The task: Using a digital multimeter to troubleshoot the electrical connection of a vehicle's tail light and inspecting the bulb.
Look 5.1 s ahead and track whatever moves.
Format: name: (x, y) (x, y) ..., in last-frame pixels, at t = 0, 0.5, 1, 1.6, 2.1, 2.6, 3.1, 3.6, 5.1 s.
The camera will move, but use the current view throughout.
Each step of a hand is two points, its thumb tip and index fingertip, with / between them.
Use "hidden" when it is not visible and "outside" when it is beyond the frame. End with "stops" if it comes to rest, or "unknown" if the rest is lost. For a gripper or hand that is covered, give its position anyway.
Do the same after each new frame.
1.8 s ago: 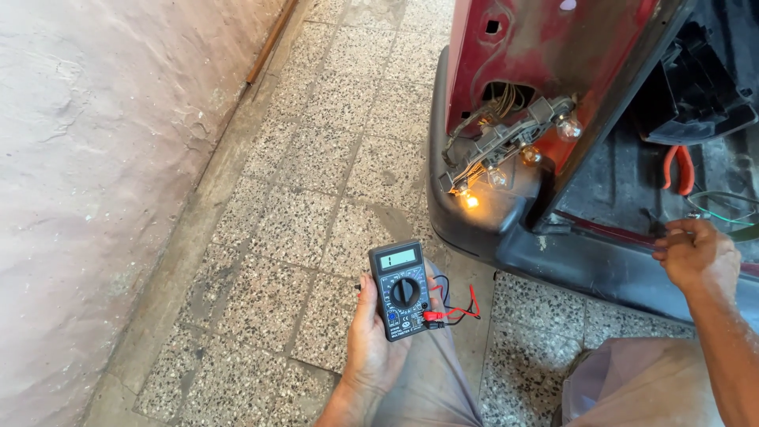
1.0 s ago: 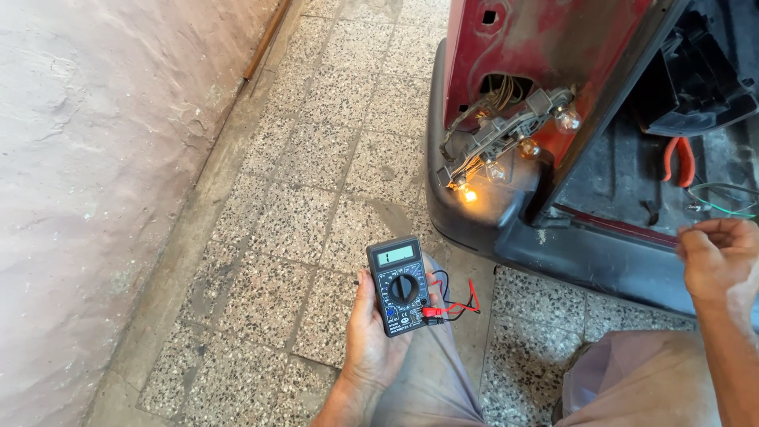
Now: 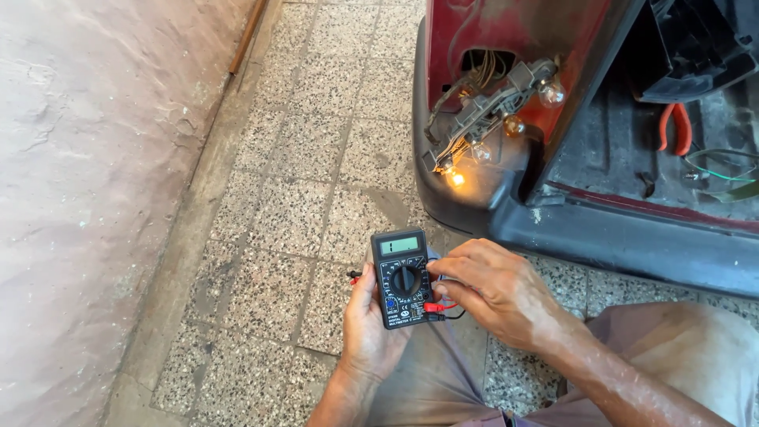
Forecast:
black digital multimeter: (404, 279) (409, 283) (414, 289) (416, 292) (414, 292) (416, 294) (414, 293) (411, 292) (346, 278)
red test probe with lead: (355, 281) (360, 281) (363, 280) (365, 278) (364, 281) (367, 282) (366, 281) (364, 280) (559, 345)
black test probe with lead: (353, 274) (359, 274) (363, 274) (365, 275) (363, 278) (366, 277) (366, 277) (365, 275) (563, 351)
left hand: (366, 266)/(406, 253) (373, 271)/(407, 258) (380, 273)/(416, 262) (385, 279)/(416, 265) (380, 277)/(412, 265) (381, 278)/(411, 269) (380, 279)/(410, 267) (378, 280)/(413, 266) (304, 269)/(354, 249)
right hand: (445, 291)/(432, 269) (431, 293)/(415, 279) (434, 299)/(416, 288) (425, 304)/(423, 289) (420, 301)/(426, 292) (420, 306)/(428, 295) (418, 303)/(429, 300) (415, 302)/(428, 301) (548, 358)/(560, 367)

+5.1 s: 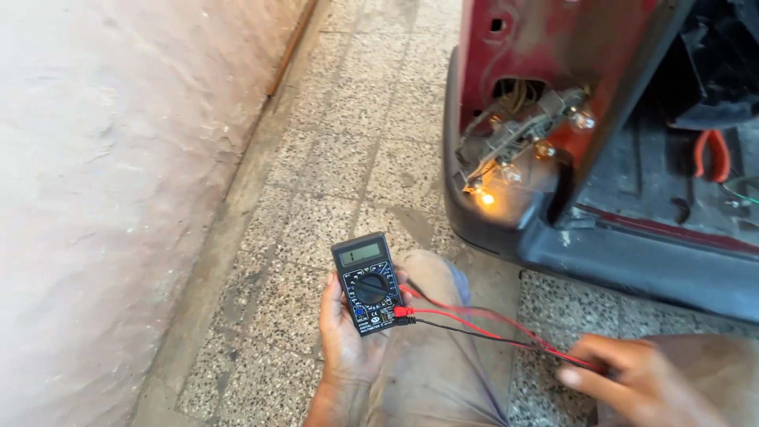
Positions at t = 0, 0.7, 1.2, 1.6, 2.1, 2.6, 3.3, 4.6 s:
black digital multimeter: (369, 285) (345, 279) (552, 291) (633, 217) (645, 203) (661, 189) stops
red test probe with lead: (584, 364) outside outside outside outside (684, 367) (601, 327) (502, 235)
black test probe with lead: (587, 371) outside outside outside outside (682, 387) (619, 338) (558, 253)
left hand: (329, 274)/(378, 257) (314, 270)/(354, 249) (534, 272)/(567, 271) (621, 205)/(619, 210) (640, 192)/(624, 198) (699, 369)/(680, 346) (592, 345)/(597, 349) (506, 255)/(516, 258)

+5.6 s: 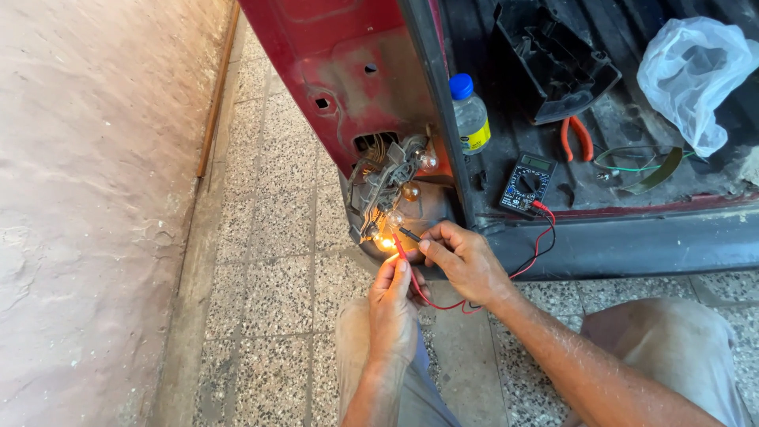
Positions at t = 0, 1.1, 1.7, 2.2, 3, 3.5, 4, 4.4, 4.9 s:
left hand: (402, 265)/(415, 254) (407, 261)/(415, 251) (410, 253)/(414, 246) (411, 253)/(415, 247) (412, 252)/(415, 246) (408, 263)/(414, 252) stops
right hand: (428, 246)/(424, 248) (427, 244)/(424, 248) (417, 244)/(410, 244) (413, 240)/(407, 243) (417, 239)/(410, 242) (422, 238)/(420, 245) stops

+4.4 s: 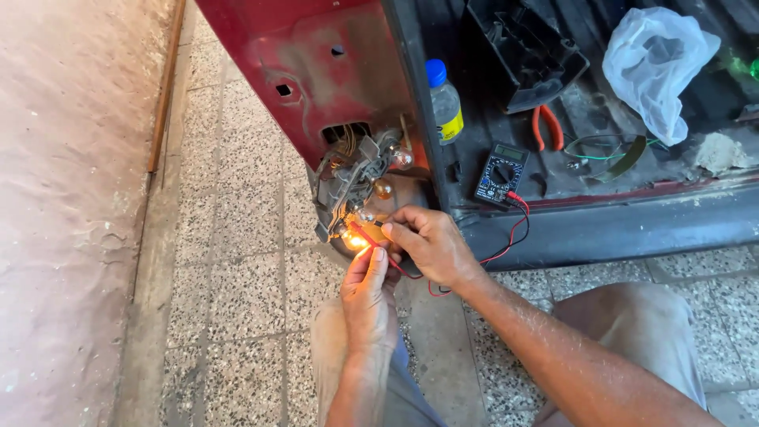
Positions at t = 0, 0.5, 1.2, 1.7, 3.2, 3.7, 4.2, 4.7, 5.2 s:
black digital multimeter: (500, 174) (500, 174) (500, 174) (500, 174) (506, 174) (502, 249) (481, 317) (474, 326) (464, 326)
red test probe with lead: (364, 236) (363, 237) (364, 235) (376, 247) (425, 298) (436, 281) (443, 274) (441, 274) (433, 277)
black test probe with lead: (377, 223) (375, 224) (375, 222) (390, 233) (431, 301) (430, 285) (436, 280) (433, 281) (427, 283)
left hand: (377, 255)/(385, 244) (376, 256)/(381, 243) (377, 255)/(382, 243) (390, 270)/(398, 262) (442, 314)/(440, 312) (442, 293)/(455, 314) (447, 286)/(483, 282) (443, 293)/(478, 289) (437, 297)/(470, 292)
right hand: (391, 230)/(389, 238) (389, 231)/(387, 237) (391, 230)/(388, 237) (407, 244)/(403, 245) (502, 209)/(514, 200) (522, 299)/(516, 275) (511, 369)/(506, 332) (502, 380)/(498, 347) (515, 365)/(512, 345)

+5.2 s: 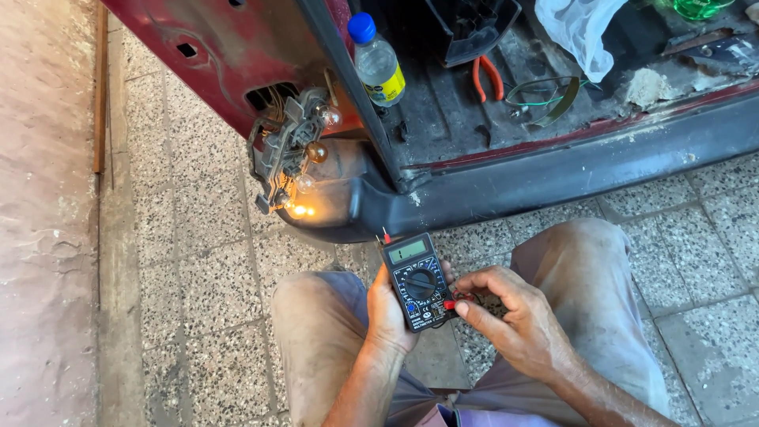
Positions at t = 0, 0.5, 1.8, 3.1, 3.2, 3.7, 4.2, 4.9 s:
left hand: (392, 259)/(423, 250) (392, 264)/(416, 262) (381, 262)/(413, 262) (390, 263)/(418, 257) stops
right hand: (463, 310)/(461, 292) (437, 304)/(439, 287) (434, 293)/(442, 298) (437, 308)/(431, 304) (444, 299)/(438, 296) (475, 273)/(466, 271) (471, 274)/(463, 274) (467, 276)/(456, 278)

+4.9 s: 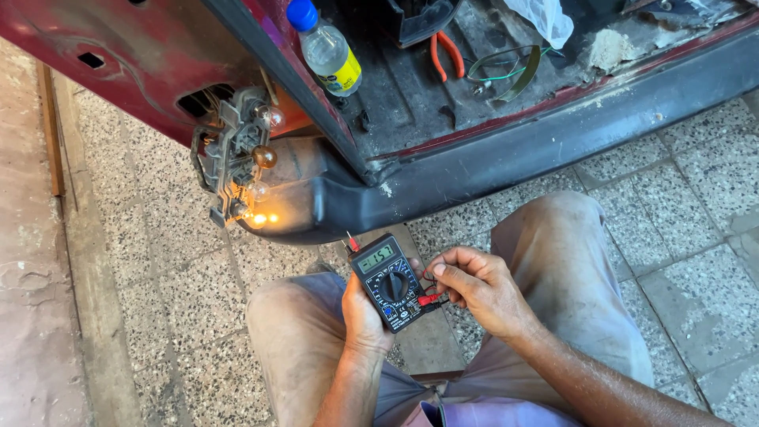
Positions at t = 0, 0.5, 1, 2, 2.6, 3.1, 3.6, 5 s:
right hand: (441, 271)/(430, 274) (435, 270)/(430, 273) (435, 270)/(430, 276) (436, 277)/(428, 277) (431, 280)/(425, 281) (428, 284)/(424, 283) (419, 289)/(417, 287) (422, 279)/(418, 285)

